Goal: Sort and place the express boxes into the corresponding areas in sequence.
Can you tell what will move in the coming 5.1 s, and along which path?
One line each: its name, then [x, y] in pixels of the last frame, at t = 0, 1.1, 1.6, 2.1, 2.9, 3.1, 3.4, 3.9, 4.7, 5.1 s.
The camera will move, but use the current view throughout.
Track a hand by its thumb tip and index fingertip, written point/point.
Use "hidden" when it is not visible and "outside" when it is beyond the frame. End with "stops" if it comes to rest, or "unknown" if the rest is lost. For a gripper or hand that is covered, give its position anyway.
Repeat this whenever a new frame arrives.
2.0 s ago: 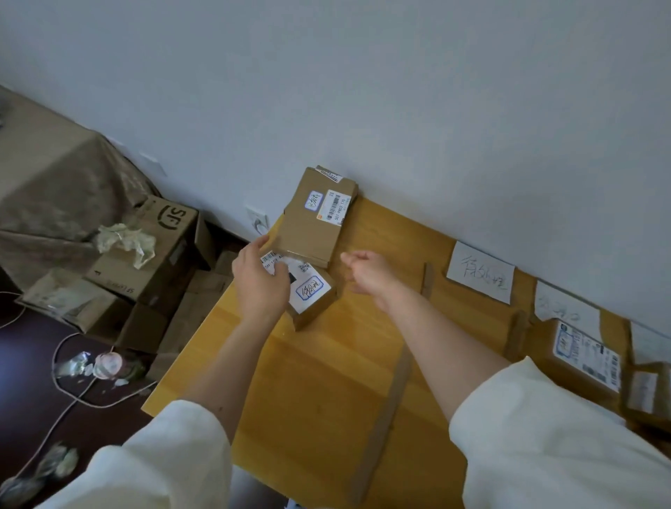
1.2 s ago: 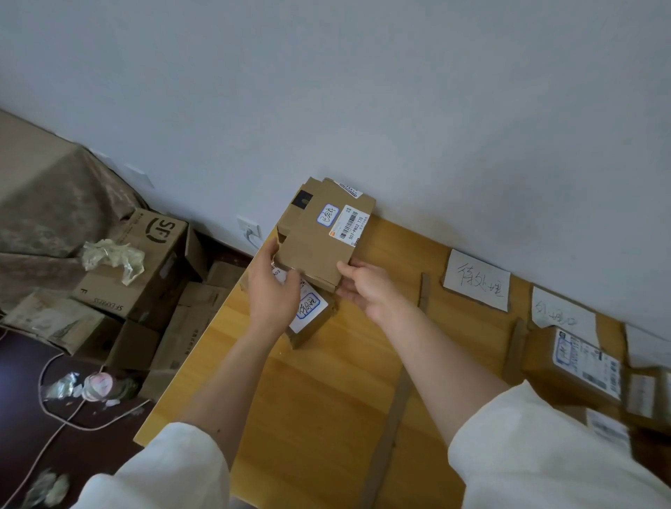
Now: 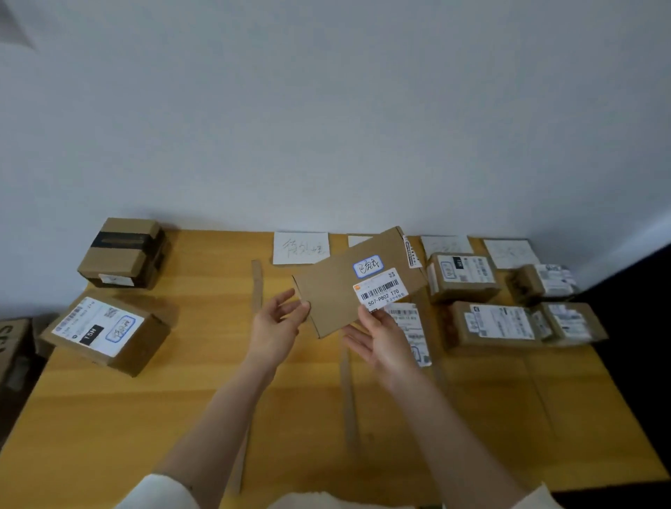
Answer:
flat brown cardboard box: [360, 281] [527, 427] [507, 428] [509, 396] stops
brown box with white 15H label: [107, 332] [107, 332] [107, 332] [107, 332] [107, 332] [107, 332] [114, 331] [113, 330] [216, 307] [268, 303]
left hand: [307, 304]/[296, 290] [434, 354]/[426, 332] [428, 349]/[421, 329] [376, 339]/[371, 323] [138, 378]/[132, 371] [107, 379]/[92, 374] [95, 380]/[88, 366] [64, 363]/[83, 361] [168, 326]/[177, 324] [229, 315]/[235, 315]
right hand: [358, 308]/[357, 302] [565, 445]/[539, 429] [503, 424]/[522, 408] [492, 334]/[483, 346] [154, 346]/[182, 310] [121, 350]/[154, 301] [96, 362]/[139, 298] [107, 334]/[134, 298] [205, 308]/[232, 311] [271, 301]/[282, 314]

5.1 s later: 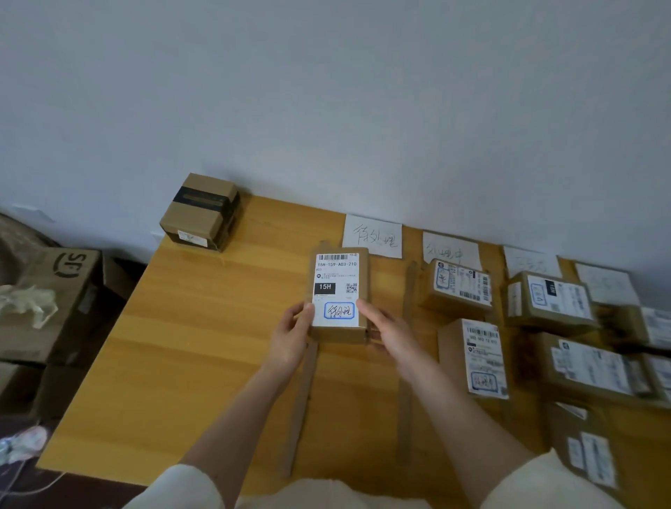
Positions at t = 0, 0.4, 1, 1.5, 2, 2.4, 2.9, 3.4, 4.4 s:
brown box with white 15H label: [340, 293] [381, 287] [379, 271] stops
brown box with black tape: [200, 211] [200, 211] [200, 211] [200, 211] [200, 211] [228, 216] [235, 226] [253, 240] [352, 296]
left hand: [308, 304]/[310, 303] [303, 305]/[301, 308] [284, 316]/[274, 312] [241, 310]/[232, 306] [168, 253]/[151, 234] [171, 254]/[177, 231] [191, 276]/[193, 256] [210, 284]/[210, 275] [316, 295]/[336, 304]
right hand: [356, 299]/[357, 310] [370, 298]/[375, 311] [329, 295]/[329, 315] [266, 279]/[270, 284] [208, 221]/[206, 204] [201, 220]/[218, 210] [199, 246]/[229, 206] [219, 248]/[258, 219] [411, 319]/[358, 320]

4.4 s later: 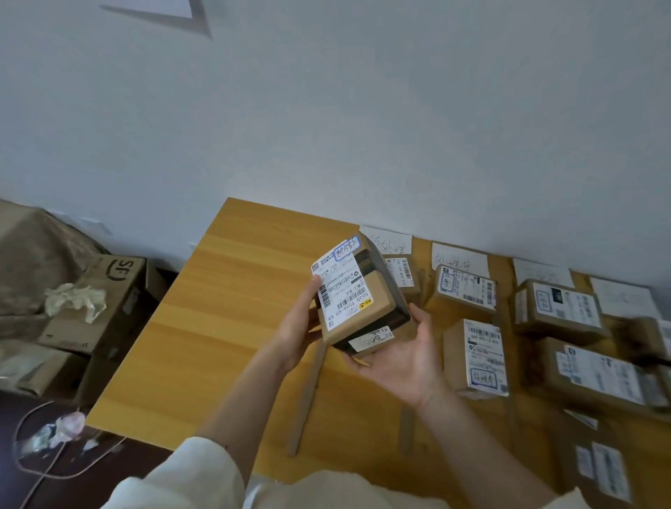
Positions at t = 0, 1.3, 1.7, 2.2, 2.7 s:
brown box with black tape: [360, 294] [390, 352] [379, 318] [377, 339] [368, 355]
left hand: [320, 278]/[339, 290] [365, 339]/[368, 310] [360, 319]/[361, 325] [354, 334]/[352, 327] [347, 337]/[351, 332]
right hand: [403, 302]/[358, 305] [409, 295]/[395, 297] [411, 298]/[414, 299] [392, 337]/[392, 341] [383, 351]/[385, 348]

